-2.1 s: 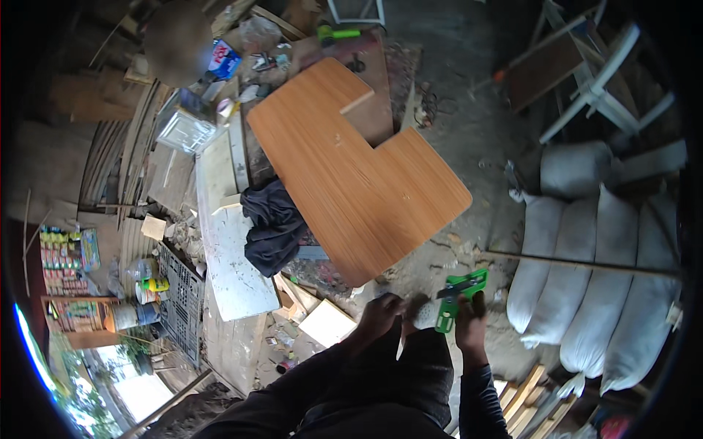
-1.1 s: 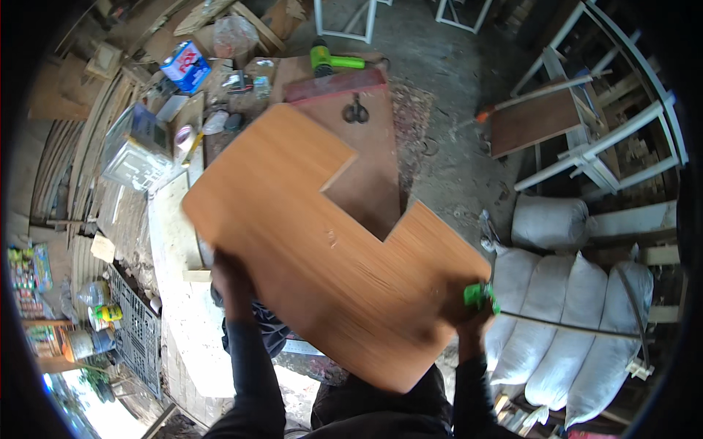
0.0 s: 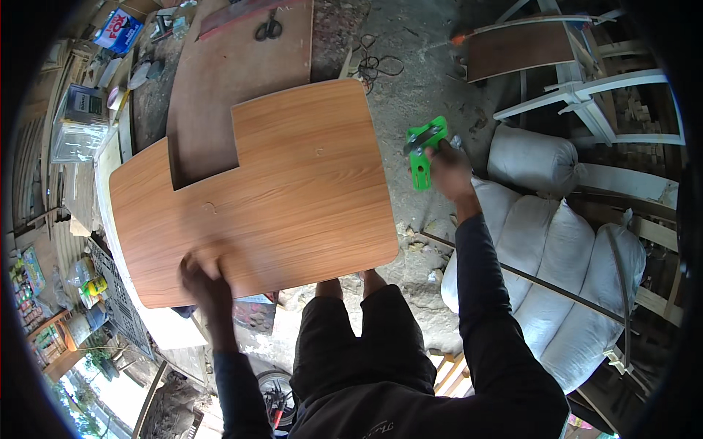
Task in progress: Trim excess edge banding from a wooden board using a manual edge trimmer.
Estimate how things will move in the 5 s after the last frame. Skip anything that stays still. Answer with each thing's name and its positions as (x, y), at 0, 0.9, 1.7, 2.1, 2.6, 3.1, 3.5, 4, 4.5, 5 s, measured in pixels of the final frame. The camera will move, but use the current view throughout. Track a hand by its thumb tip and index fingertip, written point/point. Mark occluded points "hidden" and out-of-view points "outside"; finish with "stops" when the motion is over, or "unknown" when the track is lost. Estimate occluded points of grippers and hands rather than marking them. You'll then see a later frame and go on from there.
green edge trimmer: (423, 145) (372, 98) (368, 84) (373, 106) (386, 158) (402, 222) (408, 232) (406, 227) (407, 239) (401, 261)
left hand: (216, 261)/(192, 250) (337, 152)/(326, 117) (339, 154)/(327, 118) unknown
right hand: (430, 147)/(421, 139) (371, 93)/(369, 94) (368, 78)/(367, 79) (374, 100)/(372, 101) (388, 151)/(385, 154) (403, 223)/(401, 217) (410, 231)/(408, 226) (407, 227)/(406, 223) (408, 238)/(407, 236) (409, 258)/(404, 254)

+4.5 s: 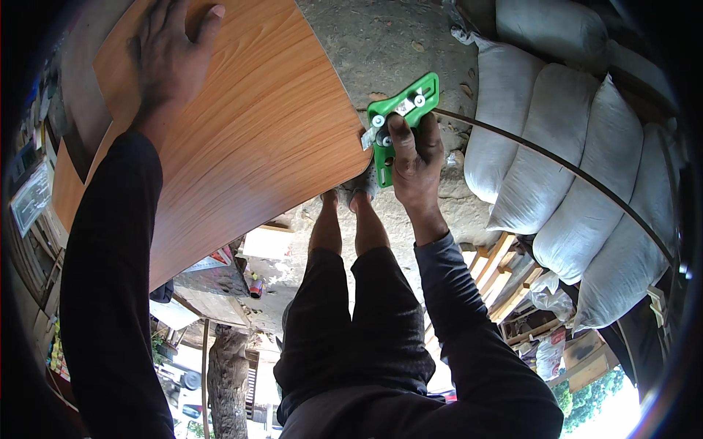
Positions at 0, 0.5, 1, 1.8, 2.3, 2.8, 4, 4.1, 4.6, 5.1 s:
green edge trimmer: (395, 121) (395, 160) (400, 111) (391, 103) (388, 98) (396, 112) (406, 132) (401, 139) (391, 166) (405, 138)
right hand: (397, 119)/(397, 115) (407, 153)/(399, 146) (404, 110)/(401, 107) (392, 100)/(391, 98) (390, 98)/(389, 89) (398, 111)/(397, 106) (410, 130)/(406, 120) (409, 137)/(404, 130) (403, 165)/(396, 159) (413, 134)/(408, 129)

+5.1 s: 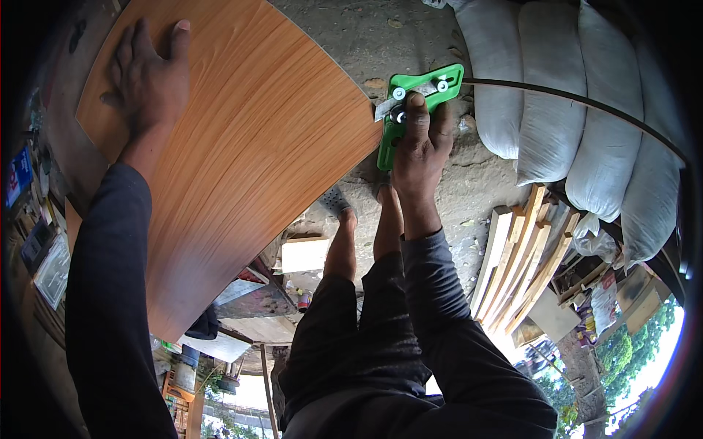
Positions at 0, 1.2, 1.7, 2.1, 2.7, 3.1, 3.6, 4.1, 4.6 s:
notched wood-grain board: (196, 151) (196, 151) (196, 151) (196, 151) (196, 151) (196, 151) (196, 151) (157, 213) (172, 197)
green edge trimmer: (413, 104) (410, 137) (402, 153) (364, 186) (464, 218) (480, 191) outside outside outside
right hand: (420, 97)/(413, 95) (419, 135)/(413, 133) (415, 148)/(406, 147) (367, 187)/(370, 181) (462, 225)/(466, 223) (485, 192)/(487, 192) outside outside outside

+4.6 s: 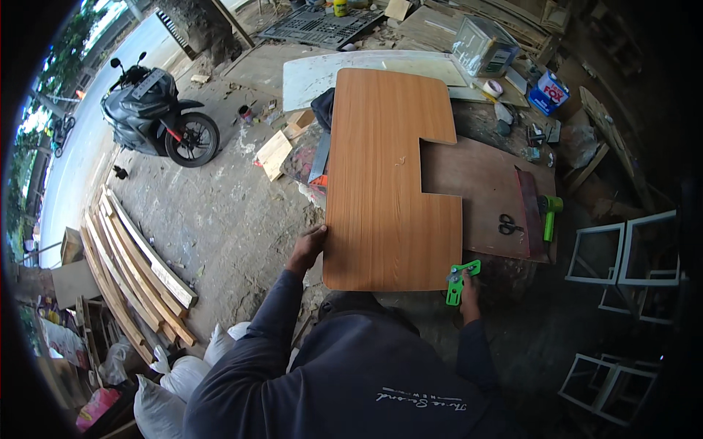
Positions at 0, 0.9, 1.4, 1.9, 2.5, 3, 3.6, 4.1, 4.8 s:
green edge trimmer: (460, 279) (327, 269) (315, 289) (304, 262) (313, 274) stops
left hand: (323, 229)/(329, 229) (321, 260)/(334, 260) (308, 287)/(301, 278) (294, 259)/(298, 257) (310, 277)/(311, 272) (313, 281)/(314, 278) stops
right hand: (465, 270)/(460, 272) (341, 285)/(336, 273) (343, 301)/(343, 298) (362, 225)/(365, 210) (368, 207)/(376, 195) (366, 204)/(375, 190) (368, 204)/(375, 196) (368, 204)/(374, 196) (362, 216)/(369, 185)

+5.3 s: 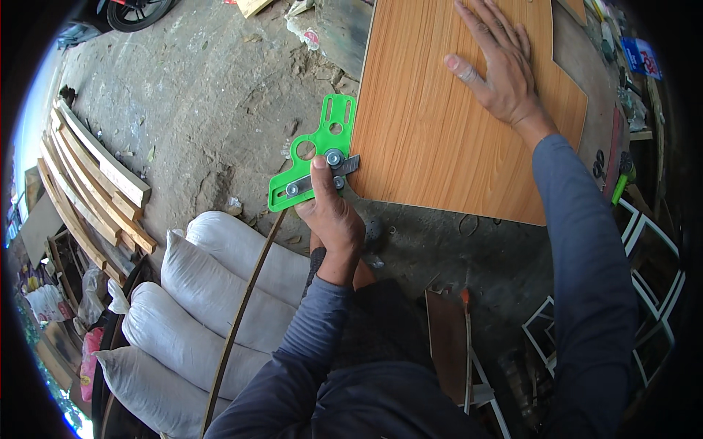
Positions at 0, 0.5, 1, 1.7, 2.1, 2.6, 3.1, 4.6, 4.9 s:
green edge trimmer: (317, 156) (317, 156) (316, 147) (318, 134) (319, 126) (318, 123) (319, 111) (322, 82) (323, 65)
left hand: (316, 160)/(319, 153) (313, 162)/(320, 155) (313, 151)/(322, 142) (317, 134)/(328, 131) (318, 128)/(330, 127) (321, 125)/(332, 128) (322, 110)/(334, 121) (330, 79)/(325, 98) (328, 64)/(324, 80)
right hand: (446, 60)/(471, 7) (449, 60)/(470, 7) (448, 59)/(469, 7) (448, 58)/(471, 10) (450, 57)/(469, 8) (449, 59)/(469, 10) (447, 61)/(458, 11) (449, 66)/(456, 17) (448, 65)/(454, 17)

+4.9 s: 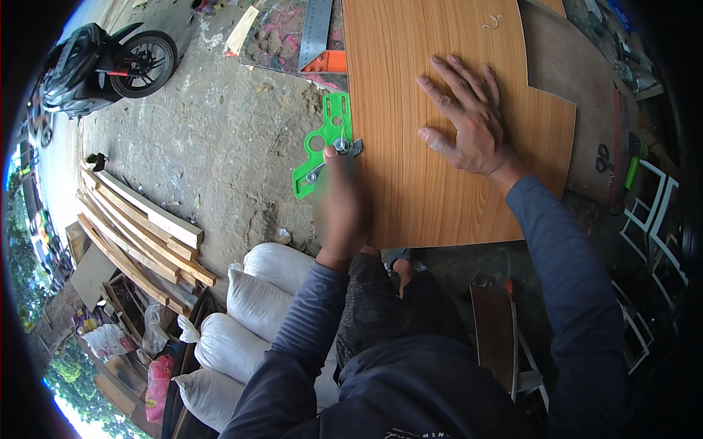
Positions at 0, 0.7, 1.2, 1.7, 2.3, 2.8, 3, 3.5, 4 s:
green edge trimmer: (328, 146) (323, 100) (329, 149) (327, 121) (324, 106) (325, 95) (326, 72) (251, 140) (247, 140)
left hand: (331, 154)/(334, 151) (330, 105)/(340, 110) (329, 155)/(347, 153) (324, 126)/(344, 130) (324, 111)/(346, 120) (327, 92)/(345, 113) (331, 71)/(352, 100) (247, 147)/(266, 134) (231, 157)/(239, 109)

